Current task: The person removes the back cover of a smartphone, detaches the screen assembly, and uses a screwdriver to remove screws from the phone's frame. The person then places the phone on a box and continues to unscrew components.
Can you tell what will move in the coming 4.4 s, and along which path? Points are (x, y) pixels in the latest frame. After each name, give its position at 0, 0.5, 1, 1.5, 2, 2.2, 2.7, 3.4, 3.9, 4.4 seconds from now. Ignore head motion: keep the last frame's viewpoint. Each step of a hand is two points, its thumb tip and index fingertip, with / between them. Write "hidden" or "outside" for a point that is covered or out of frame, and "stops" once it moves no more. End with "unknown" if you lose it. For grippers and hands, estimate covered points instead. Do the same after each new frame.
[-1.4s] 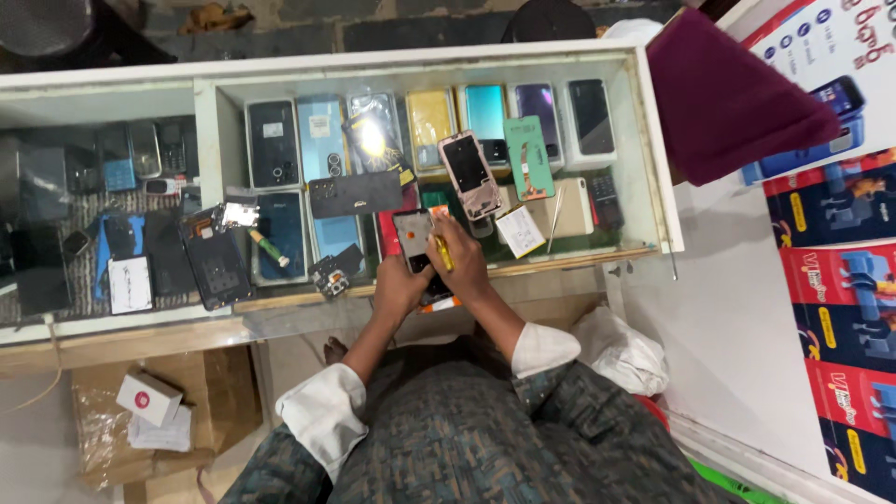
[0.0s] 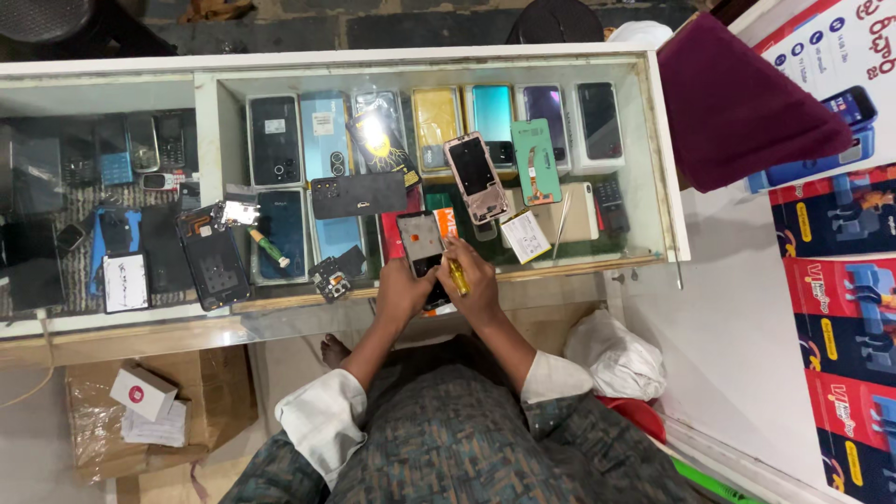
grey and black smartphone frame: (424, 255) (422, 252) (420, 252) (425, 252) (423, 257) (420, 254) (431, 257) (429, 296) (439, 299) (456, 310)
yellow-handled screwdriver: (456, 273) (454, 271) (452, 270) (466, 262) (504, 277) (491, 267) (510, 264) (505, 313) (524, 324) (510, 240)
left hand: (437, 267)/(422, 266) (437, 263)/(422, 260) (435, 264)/(421, 265) (440, 264)/(423, 261) (438, 269)/(426, 266) (436, 266)/(429, 263) (447, 272)/(446, 269) (443, 312)/(442, 318) (455, 315)/(446, 321) (464, 329)/(444, 343)
right hand: (440, 259)/(447, 249) (440, 256)/(446, 243) (439, 252)/(444, 237) (451, 245)/(456, 232) (487, 263)/(482, 256) (463, 267)/(462, 262) (476, 275)/(473, 267) (472, 310)/(478, 311) (489, 312)/(498, 308) (471, 257)/(476, 254)

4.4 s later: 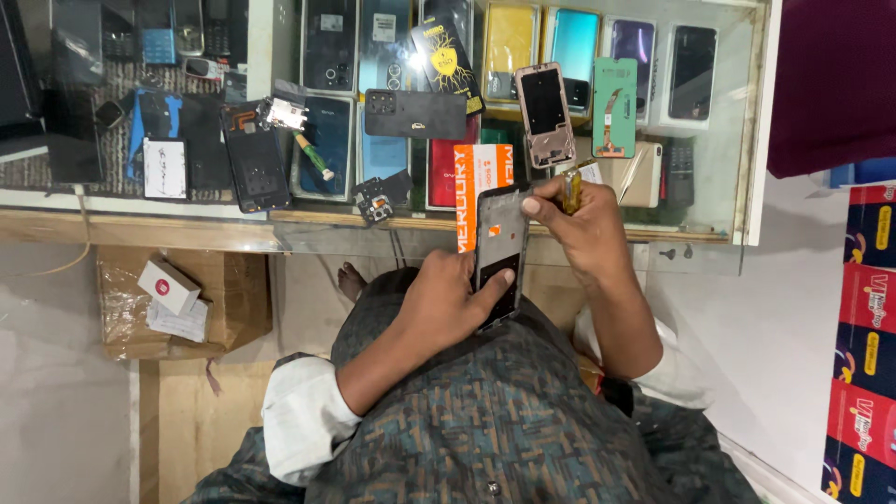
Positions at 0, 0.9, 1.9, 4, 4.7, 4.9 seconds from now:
grey and black smartphone frame: (500, 255) (502, 276) (476, 256) (481, 237) (471, 230) (471, 230)
yellow-handled screwdriver: (571, 190) (577, 211) (556, 298) hidden (604, 303) (564, 291)
left hand: (507, 275)/(482, 286) (505, 298)/(481, 299) (487, 274)/(467, 282) (492, 249)/(486, 242) (481, 244)/(476, 238) (482, 241)/(474, 234)
right hand: (525, 202)/(530, 200) (533, 226)/(537, 214) (538, 302)/(549, 288) unknown

